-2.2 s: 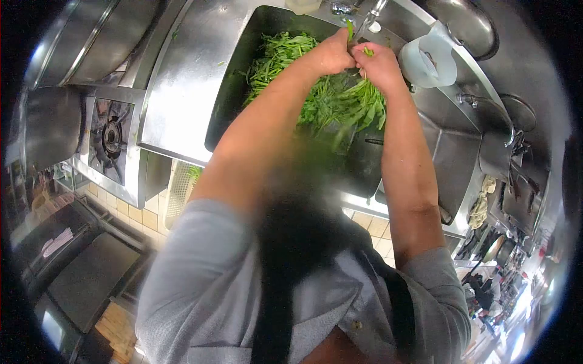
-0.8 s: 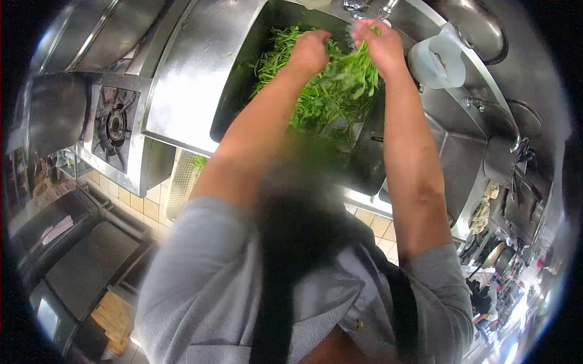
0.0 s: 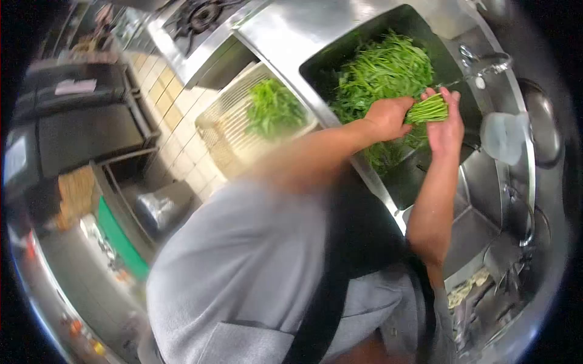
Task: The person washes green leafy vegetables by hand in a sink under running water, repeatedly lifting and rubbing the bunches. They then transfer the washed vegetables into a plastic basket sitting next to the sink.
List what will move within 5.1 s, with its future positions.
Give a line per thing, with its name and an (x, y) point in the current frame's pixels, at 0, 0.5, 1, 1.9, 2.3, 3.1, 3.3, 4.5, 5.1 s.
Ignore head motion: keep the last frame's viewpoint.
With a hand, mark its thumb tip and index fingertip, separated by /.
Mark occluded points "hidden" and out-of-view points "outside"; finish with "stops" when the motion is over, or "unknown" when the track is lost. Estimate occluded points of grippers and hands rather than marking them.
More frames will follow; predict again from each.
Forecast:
bunch of leafy greens: (423, 111) (244, 109) (275, 102) hidden hidden hidden hidden hidden hidden
few long leafy green stalks: hidden hidden hidden hidden hidden (439, 103) (449, 97) (392, 57) (334, 31)
left hand: (409, 124)/(410, 100) (245, 92)/(236, 91) (266, 79)/(248, 72) (347, 47)/(337, 17) (345, 44)/(340, 17) (444, 98)/(441, 93) (450, 90)/(445, 88) (396, 31)/(392, 32) (344, 9)/(342, 14)
right hand: (455, 93)/(440, 87) (433, 147)/(425, 144) (416, 124)/(415, 126) (394, 142)/(394, 136) (405, 115)/(408, 117) (453, 88)/(449, 88) (458, 94)/(456, 95) (453, 50)/(449, 48) (397, 40)/(398, 37)

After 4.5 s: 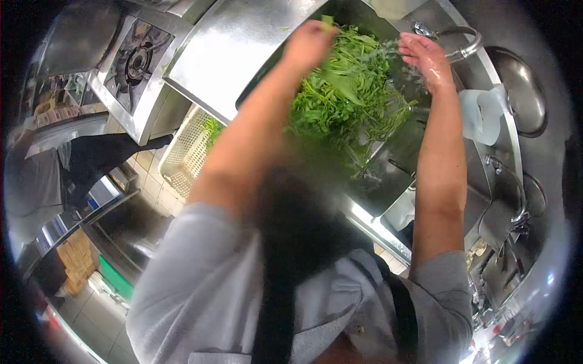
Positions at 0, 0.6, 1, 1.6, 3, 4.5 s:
bunch of leafy greens: hidden hidden hidden (326, 56) (330, 67) (345, 73)
few long leafy green stalks: (333, 64) (264, 49) (264, 44) (264, 47) (263, 51) (268, 50)
left hand: (332, 32)/(328, 33) (270, 21)/(270, 27) (271, 17)/(270, 25) (270, 16)/(271, 26) (269, 17)/(268, 28) (282, 23)/(274, 26)
right hand: (406, 35)/(400, 34) (342, 32)/(342, 27) (344, 52)/(342, 47) (325, 39)/(332, 37) (326, 45)/(335, 43) (339, 69)/(343, 65)

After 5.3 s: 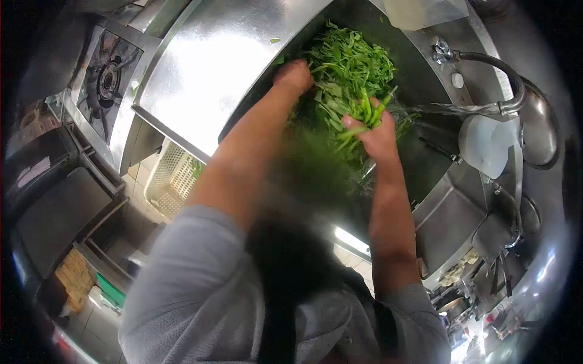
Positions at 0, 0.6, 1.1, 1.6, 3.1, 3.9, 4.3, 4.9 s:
bunch of leafy greens: (355, 116) (387, 154) (426, 208) (440, 220) (437, 158) (415, 142) (436, 155) (405, 120)
few long leafy green stalks: (293, 84) (296, 100) hidden hidden (375, 111) (381, 123) hidden hidden
left hand: (307, 74)/(302, 70) (313, 80)/(309, 72) (369, 125)/(374, 123) (426, 173)/(429, 162) (402, 103)/(384, 102) (433, 106)/(409, 110) (466, 103)/(461, 107) (421, 130)/(411, 103)
right hand: (345, 117)/(352, 101) (403, 156)/(410, 135) (457, 232)/(469, 206) (476, 243)/(481, 221) (450, 134)/(455, 127) (425, 111)/(431, 98) (463, 132)/(463, 118) (465, 85)/(462, 76)

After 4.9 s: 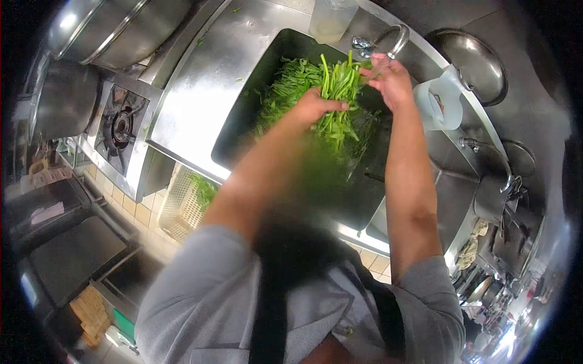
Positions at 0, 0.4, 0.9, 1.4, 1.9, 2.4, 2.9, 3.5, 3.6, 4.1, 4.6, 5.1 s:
bunch of leafy greens: (337, 105) (344, 108) (370, 133) (405, 162) (377, 131) (378, 124) (378, 115) (353, 102) (348, 98) (331, 98) stops
left hand: (349, 105)/(341, 92) (358, 100)/(345, 91) (375, 100)/(379, 102) (366, 84)/(365, 81) (337, 93)/(340, 91) (315, 103)/(308, 103) (377, 78)/(378, 85) (364, 70)/(364, 70) (363, 68)/(360, 65) (338, 62)/(334, 57) (345, 66)/(338, 58) (346, 66)/(342, 62)
right hand: (376, 60)/(373, 55) (359, 100)/(360, 88) (366, 145)/(368, 134) (397, 172)/(398, 158) (369, 136)/(369, 120) (373, 128)/(365, 120) (372, 120)/(375, 107) (357, 123)/(367, 91) (365, 101)/(374, 81) (361, 76)/(357, 78) (352, 81)/(352, 78) (368, 72)/(362, 72)

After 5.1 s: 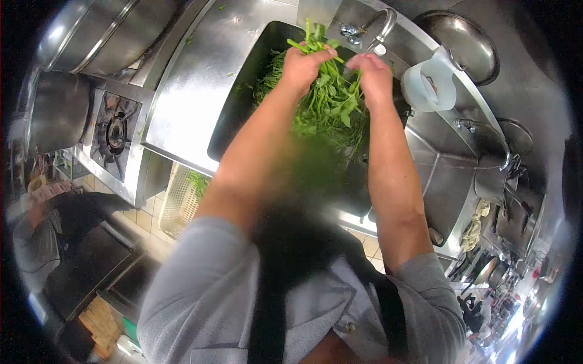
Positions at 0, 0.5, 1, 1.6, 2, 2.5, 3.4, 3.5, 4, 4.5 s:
bunch of leafy greens: (326, 87) (315, 92) (312, 91) (320, 95) (313, 92) (316, 97) (316, 103) (316, 104) (316, 99) (311, 91)
small bunch of leafy green stalks: hidden (360, 110) (354, 105) (353, 106) (351, 106) (352, 111) (346, 118) (348, 117) (359, 114) (360, 103)
left hand: (336, 52)/(331, 48) (318, 56)/(314, 55) (326, 61)/(322, 57) (337, 64)/(335, 63) (324, 57)/(323, 54) (328, 65)/(327, 61) (328, 66)/(322, 68) (327, 70)/(322, 70) (330, 65)/(322, 57) (318, 56)/(308, 48)
right hand: (359, 57)/(353, 58) (330, 72)/(332, 69) (338, 76)/(337, 73) (341, 67)/(339, 65) (341, 72)/(340, 77) (329, 78)/(332, 86) (331, 86)/(336, 85) (343, 81)/(345, 81) (350, 79)/(351, 81) (345, 71)/(344, 69)

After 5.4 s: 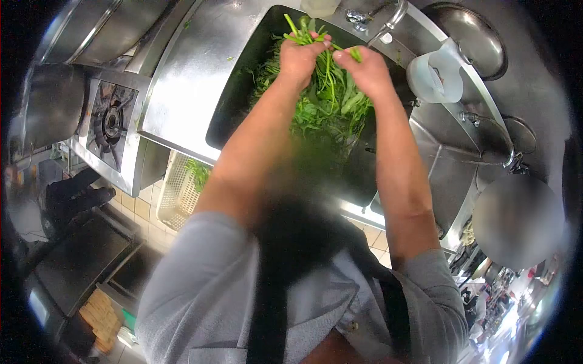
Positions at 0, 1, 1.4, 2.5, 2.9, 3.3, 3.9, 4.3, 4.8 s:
bunch of leafy greens: (321, 80) (312, 82) (315, 80) (305, 82) (324, 85) (321, 86) (252, 90) (302, 72) (330, 87)
small bunch of leafy green stalks: (357, 96) (359, 100) (366, 99) (398, 77) (358, 88) (357, 78) (356, 63) (330, 107) (356, 99)
left hand: (327, 41)/(315, 35) (322, 40)/(318, 40) (338, 50)/(334, 43) (319, 46)/(309, 44) (346, 63)/(342, 46) (336, 56)/(332, 45) (251, 54)/(245, 48) (290, 39)/(287, 29) (342, 74)/(337, 60)
right hand: (339, 53)/(347, 55) (351, 71)/(354, 69) (354, 71)/(357, 68) (425, 48)/(415, 50) (347, 56)/(348, 48) (350, 44)/(351, 43) (348, 21)/(351, 24) (306, 82)/(310, 75) (346, 64)/(353, 65)

